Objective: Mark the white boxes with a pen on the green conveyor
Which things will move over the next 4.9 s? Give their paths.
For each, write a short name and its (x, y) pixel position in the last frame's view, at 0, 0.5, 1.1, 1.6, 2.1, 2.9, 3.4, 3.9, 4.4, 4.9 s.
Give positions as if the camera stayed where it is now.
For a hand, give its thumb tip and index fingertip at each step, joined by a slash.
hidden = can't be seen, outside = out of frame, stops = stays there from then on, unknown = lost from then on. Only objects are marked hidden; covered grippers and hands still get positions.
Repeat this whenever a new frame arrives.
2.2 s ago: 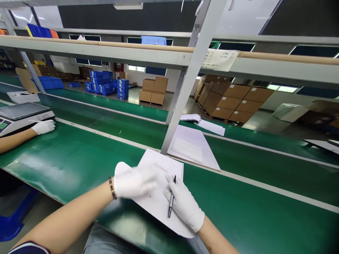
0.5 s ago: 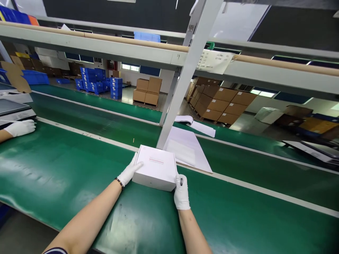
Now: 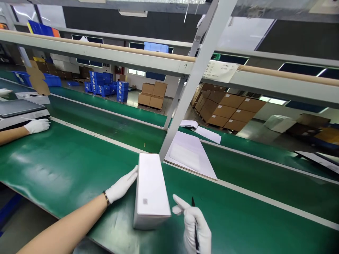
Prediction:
white cardboard box: (151, 190) (159, 200) (158, 200) (157, 201) (189, 198) hidden hidden hidden hidden hidden
black pen: (195, 224) (209, 178) (201, 175) (217, 199) (159, 204) hidden hidden (178, 192) (173, 193) (169, 199)
white foam sheet: hidden hidden hidden hidden hidden hidden hidden (177, 171) (175, 165) (165, 169)
left hand: (138, 175)/(141, 171) (150, 175)/(156, 182) (149, 170)/(155, 177) (148, 170)/(154, 177) unknown
right hand: (190, 209)/(184, 216) (191, 168)/(190, 181) (183, 169)/(189, 186) (188, 171)/(186, 176) (168, 199)/(163, 178) unknown

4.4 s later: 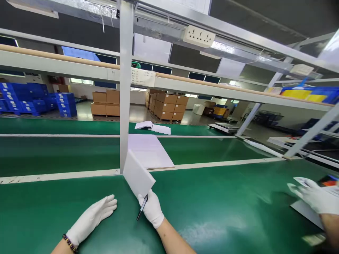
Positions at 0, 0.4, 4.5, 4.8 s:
black pen: (142, 207) (139, 218) hidden outside
white foam sheet: (138, 175) (129, 185) hidden hidden
white cardboard box: hidden hidden outside (118, 246)
left hand: (104, 198)/(114, 197) (105, 198)/(115, 197) outside/(102, 236) outside/(85, 242)
right hand: (139, 197)/(140, 195) (136, 206)/(135, 207) unknown

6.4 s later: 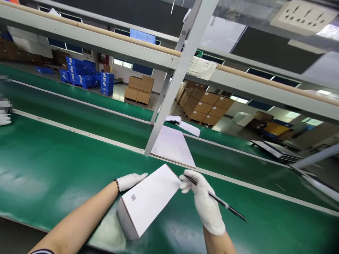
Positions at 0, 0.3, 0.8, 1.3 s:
black pen: (215, 197) (188, 163) (186, 165) (178, 195)
white cardboard box: (148, 201) (150, 205) (148, 206) (142, 204)
left hand: (150, 173)/(148, 188) (147, 171)/(147, 188) (146, 171)/(149, 182) (143, 169)/(147, 178)
right hand: (200, 178)/(186, 172) (171, 159)/(175, 172) (169, 162)/(175, 175) (164, 166)/(159, 167)

